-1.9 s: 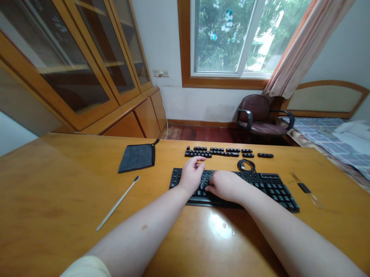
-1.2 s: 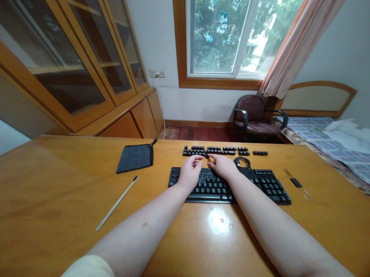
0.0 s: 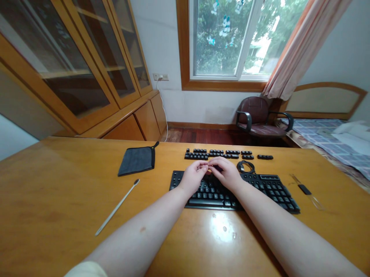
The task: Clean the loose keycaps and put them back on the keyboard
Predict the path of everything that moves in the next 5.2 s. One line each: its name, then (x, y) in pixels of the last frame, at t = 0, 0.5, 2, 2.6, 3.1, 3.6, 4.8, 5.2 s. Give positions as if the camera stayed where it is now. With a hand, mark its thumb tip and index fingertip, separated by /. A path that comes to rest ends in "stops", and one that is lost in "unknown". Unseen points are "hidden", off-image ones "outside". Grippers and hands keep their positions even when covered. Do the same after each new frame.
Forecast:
purple cleaning cloth: hidden (216, 169) (213, 177) stops

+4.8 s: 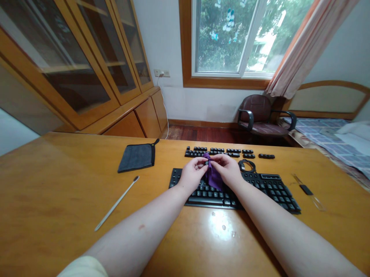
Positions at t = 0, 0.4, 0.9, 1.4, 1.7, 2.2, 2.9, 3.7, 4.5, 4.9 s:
right hand: (211, 162)/(210, 160) (210, 164)/(209, 159) (210, 164)/(209, 158) (210, 164)/(210, 159) (209, 164)/(208, 159) (209, 164)/(210, 161) (210, 164)/(211, 161) (209, 166)/(209, 158) (213, 161)/(217, 153) (211, 167)/(210, 160)

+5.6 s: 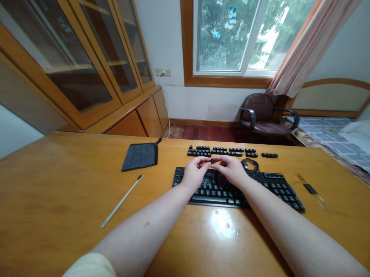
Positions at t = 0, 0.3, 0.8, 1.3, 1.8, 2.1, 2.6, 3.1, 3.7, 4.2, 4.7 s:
black keycap: (212, 162) (211, 164) (207, 177) (209, 181) (206, 182) (206, 182) (208, 183) (209, 186) stops
left hand: (209, 163)/(210, 160) (197, 155)/(203, 158) (192, 153)/(197, 157) stops
right hand: (212, 166)/(211, 160) (211, 168)/(210, 164) (210, 179)/(206, 177) (211, 181)/(209, 182) (211, 183)/(207, 182) (212, 184)/(207, 183) (211, 184)/(207, 184) (207, 183)/(209, 185) (207, 184)/(213, 188) (212, 168)/(212, 166) (213, 159)/(211, 153)

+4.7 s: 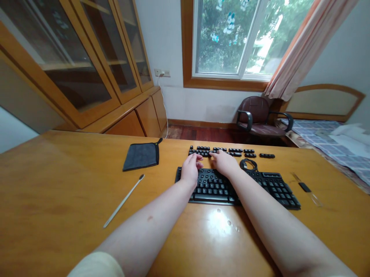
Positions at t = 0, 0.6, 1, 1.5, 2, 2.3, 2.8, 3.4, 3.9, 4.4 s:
purple cleaning cloth: hidden hidden hidden (217, 164) (213, 167) (214, 167) (211, 165) (210, 165) (212, 165) (214, 165)
black keycap: (210, 155) (209, 163) (209, 160) (211, 161) (210, 161) (209, 161) hidden hidden hidden hidden
left hand: (195, 153)/(200, 157) (202, 155)/(205, 158) (211, 163)/(212, 159) (210, 161)/(210, 157) (210, 160)/(209, 156) (210, 161)/(208, 157) (210, 160)/(208, 156) (210, 161)/(209, 156) (208, 162)/(209, 157) (212, 164)/(210, 157)
right hand: (213, 159)/(210, 153) (211, 164)/(210, 162) (213, 165)/(210, 162) (223, 160)/(217, 150) (220, 159)/(213, 156) (215, 160)/(215, 155) (211, 161)/(214, 159) (211, 162)/(211, 155) (212, 162)/(213, 156) (213, 160)/(215, 156)

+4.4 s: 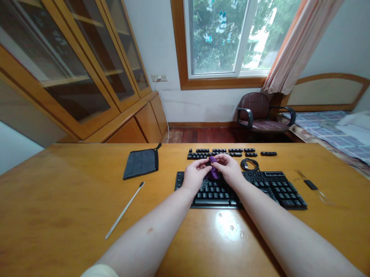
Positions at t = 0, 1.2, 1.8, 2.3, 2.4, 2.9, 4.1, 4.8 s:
black keycap: hidden hidden (210, 163) hidden hidden hidden (207, 169) (204, 181)
left hand: (212, 167)/(210, 160) (208, 164)/(207, 160) (210, 166)/(206, 159) (209, 169)/(209, 161) (209, 170)/(210, 161) (210, 170)/(211, 161) (198, 160)/(198, 154) (190, 158)/(191, 157)
right hand: (212, 163)/(214, 159) (212, 164)/(214, 162) (213, 163)/(215, 158) (210, 167)/(211, 161) (210, 168)/(211, 161) (210, 166)/(211, 160) (207, 173)/(208, 169) (207, 184)/(204, 181)

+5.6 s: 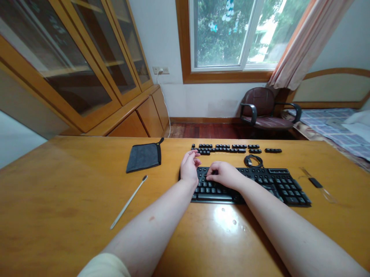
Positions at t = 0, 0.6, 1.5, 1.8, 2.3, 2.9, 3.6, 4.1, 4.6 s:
purple cleaning cloth: hidden hidden hidden hidden (224, 165) (223, 157) (213, 167) (214, 168) (216, 165)
black keycap: (208, 153) (208, 153) (209, 154) (208, 152) (216, 160) (212, 158) (211, 157) hidden hidden
left hand: (194, 154)/(195, 152) (194, 154)/(196, 152) (195, 154)/(197, 152) (198, 154)/(200, 151) (214, 160)/(214, 158) (211, 157)/(212, 154) (210, 156)/(209, 156) (211, 157)/(211, 157) (211, 158)/(212, 153)
right hand: (207, 178)/(208, 178) (210, 168)/(211, 170) (211, 158)/(209, 156) (211, 155)/(211, 152) (215, 163)/(215, 159) (225, 157)/(226, 150) (213, 163)/(212, 153) (214, 162)/(213, 157) (218, 158)/(217, 154)

